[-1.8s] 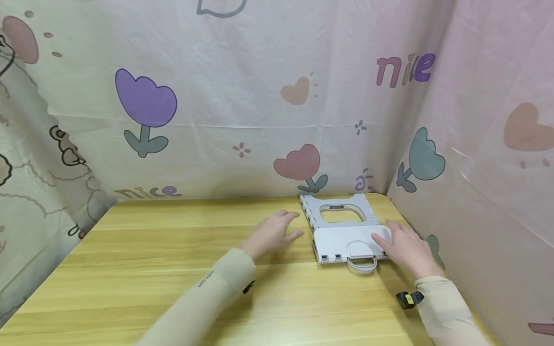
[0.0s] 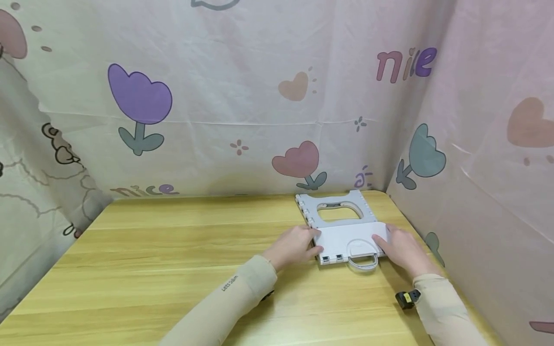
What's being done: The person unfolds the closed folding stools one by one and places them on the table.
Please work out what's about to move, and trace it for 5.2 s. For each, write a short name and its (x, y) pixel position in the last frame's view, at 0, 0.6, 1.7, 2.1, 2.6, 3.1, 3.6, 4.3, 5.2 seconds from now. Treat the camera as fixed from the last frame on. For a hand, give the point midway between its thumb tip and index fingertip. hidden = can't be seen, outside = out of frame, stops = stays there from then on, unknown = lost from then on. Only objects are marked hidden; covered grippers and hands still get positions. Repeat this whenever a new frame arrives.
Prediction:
white plastic folding stool: (344, 230) (341, 229) (319, 235) (312, 238) (305, 241) (298, 245) (289, 252) (280, 263) (276, 265)
left hand: (317, 244) (312, 253) (295, 264) (291, 267) (286, 273) (282, 281) (277, 291) (277, 313) (280, 315)
right hand: (380, 231) (375, 230) (353, 227) (344, 226) (334, 225) (325, 226) (314, 226) (298, 230) (294, 230)

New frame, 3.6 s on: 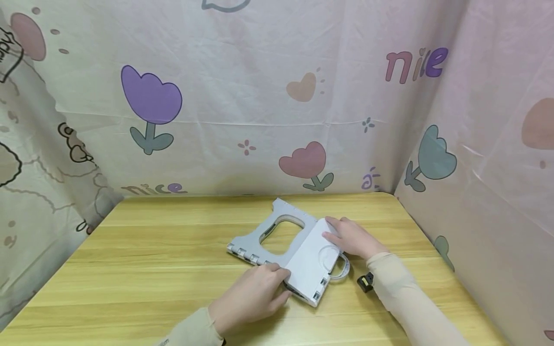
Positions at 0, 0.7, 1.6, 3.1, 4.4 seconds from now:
white plastic folding stool: (295, 252) (286, 262) (282, 265) (284, 267) (294, 266)
left hand: (283, 291) (282, 312) (285, 314) (248, 309) (260, 308)
right hand: (321, 227) (304, 231) (300, 230) (314, 244) (325, 234)

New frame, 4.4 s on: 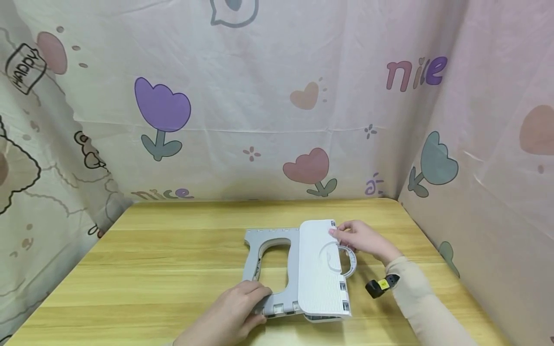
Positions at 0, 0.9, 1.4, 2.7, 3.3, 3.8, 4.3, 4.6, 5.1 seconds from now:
white plastic folding stool: (298, 269) (303, 256) (305, 248) (298, 245) (297, 245) (295, 242) (295, 242) (286, 242) (286, 242)
left hand: (264, 310) (272, 307) (276, 304) (283, 302) (282, 298) (282, 293) stops
right hand: (328, 237) (329, 214) (326, 199) (308, 183) (312, 192) (300, 264) (287, 281) stops

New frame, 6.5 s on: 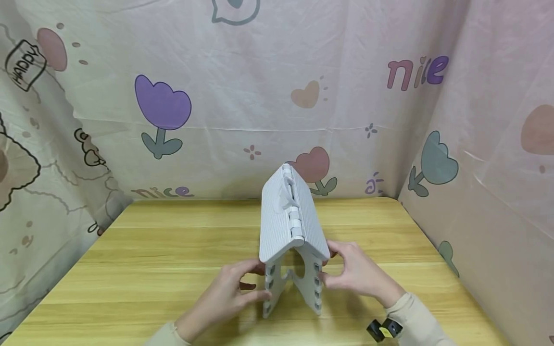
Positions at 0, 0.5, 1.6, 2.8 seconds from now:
left hand: (268, 286) (261, 284) (271, 201) (276, 203)
right hand: (311, 270) (318, 267) (296, 189) (289, 195)

